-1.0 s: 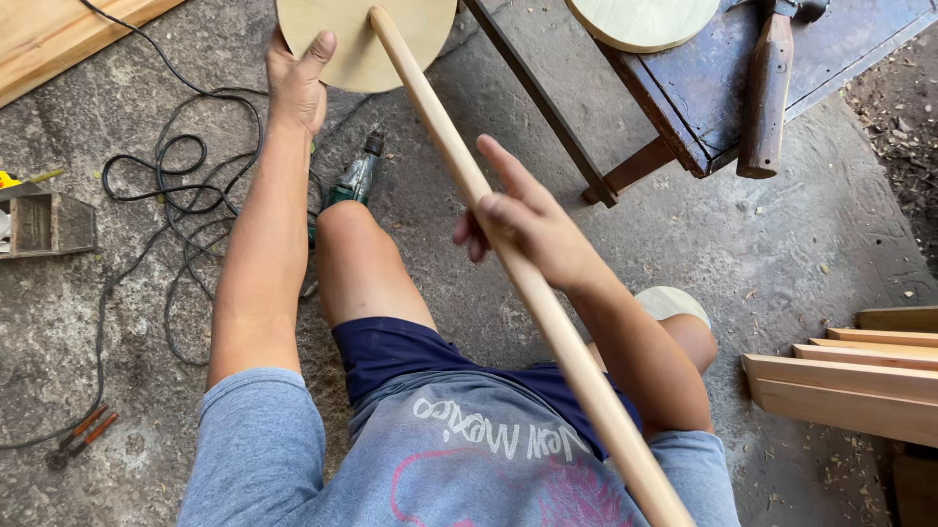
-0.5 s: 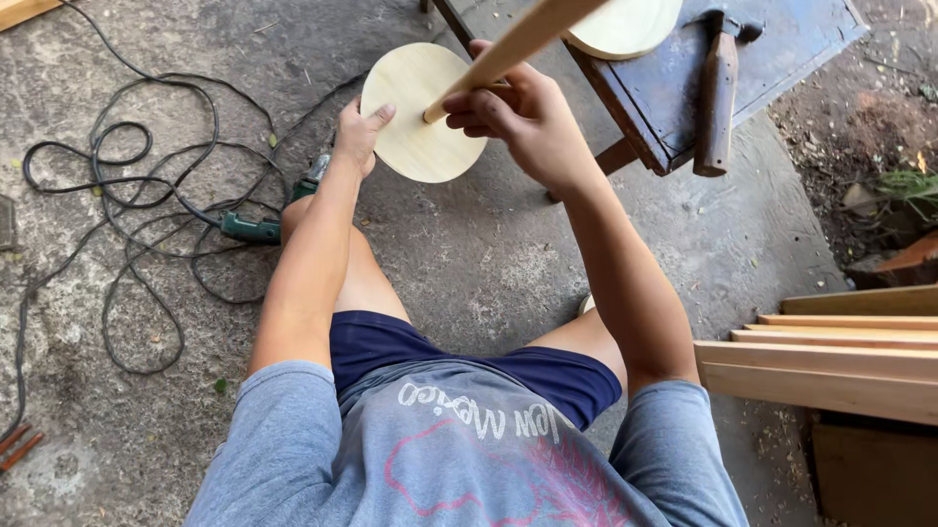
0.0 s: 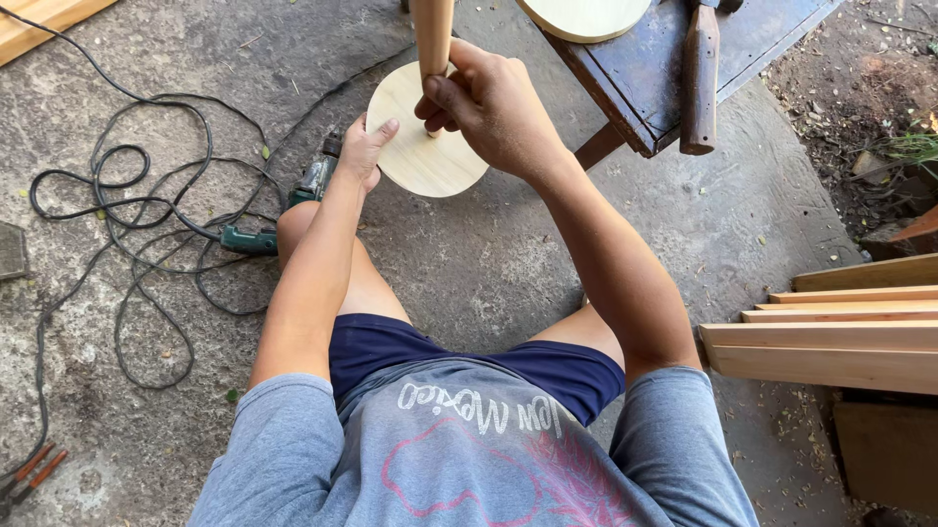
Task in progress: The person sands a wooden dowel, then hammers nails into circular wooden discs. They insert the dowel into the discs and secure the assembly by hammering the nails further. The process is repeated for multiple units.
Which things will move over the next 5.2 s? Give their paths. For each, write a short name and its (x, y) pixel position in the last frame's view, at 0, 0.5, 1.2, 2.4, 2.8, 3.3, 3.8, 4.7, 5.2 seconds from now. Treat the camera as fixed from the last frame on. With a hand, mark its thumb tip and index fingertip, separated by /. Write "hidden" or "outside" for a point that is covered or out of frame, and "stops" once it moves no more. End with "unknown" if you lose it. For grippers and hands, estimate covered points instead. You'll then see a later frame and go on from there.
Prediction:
wooden dowel with round disc base: (434, 129) (437, 130) (422, 158) (404, 107) (456, 118) (517, 138) (558, 107) (591, 115) (591, 115)
pale round wooden disc: (586, 13) (586, 13) (586, 13) (586, 13) outside outside stops
claw hammer with wooden handle: (701, 67) (701, 67) (701, 67) (701, 67) (701, 67) outside (660, 121) stops
left hand: (394, 120)/(392, 108) (398, 122)/(397, 110) (384, 130)/(392, 126) outside outside outside outside outside outside
right hand: (426, 77)/(426, 76) (430, 73)/(431, 76) outside outside outside outside outside outside unknown

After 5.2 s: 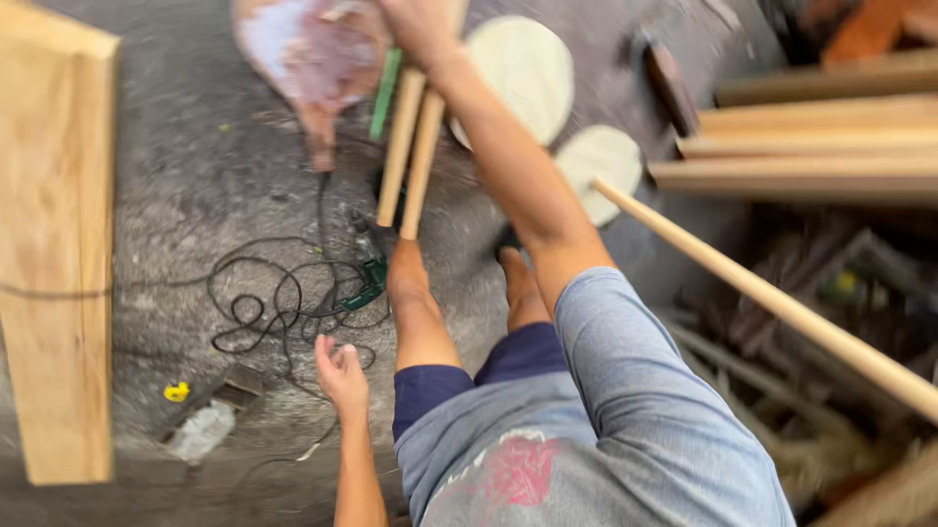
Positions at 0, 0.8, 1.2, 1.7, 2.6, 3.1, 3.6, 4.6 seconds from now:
wooden dowel with round disc base: (596, 183) (616, 189) (603, 173) (595, 183) (585, 183) (568, 246) (579, 189) (567, 195)
small metal knife: (528, 119) (702, 287) (694, 221) (660, 208) (668, 256) (635, 321) (659, 244) (614, 246)
left hand: (348, 347)/(319, 333) (763, 331)/(816, 293) (780, 300)/(790, 287) (770, 309)/(786, 299) (747, 285)/(743, 279) (716, 347)/(722, 339) (731, 325)/(753, 313) (725, 327)/(747, 320)

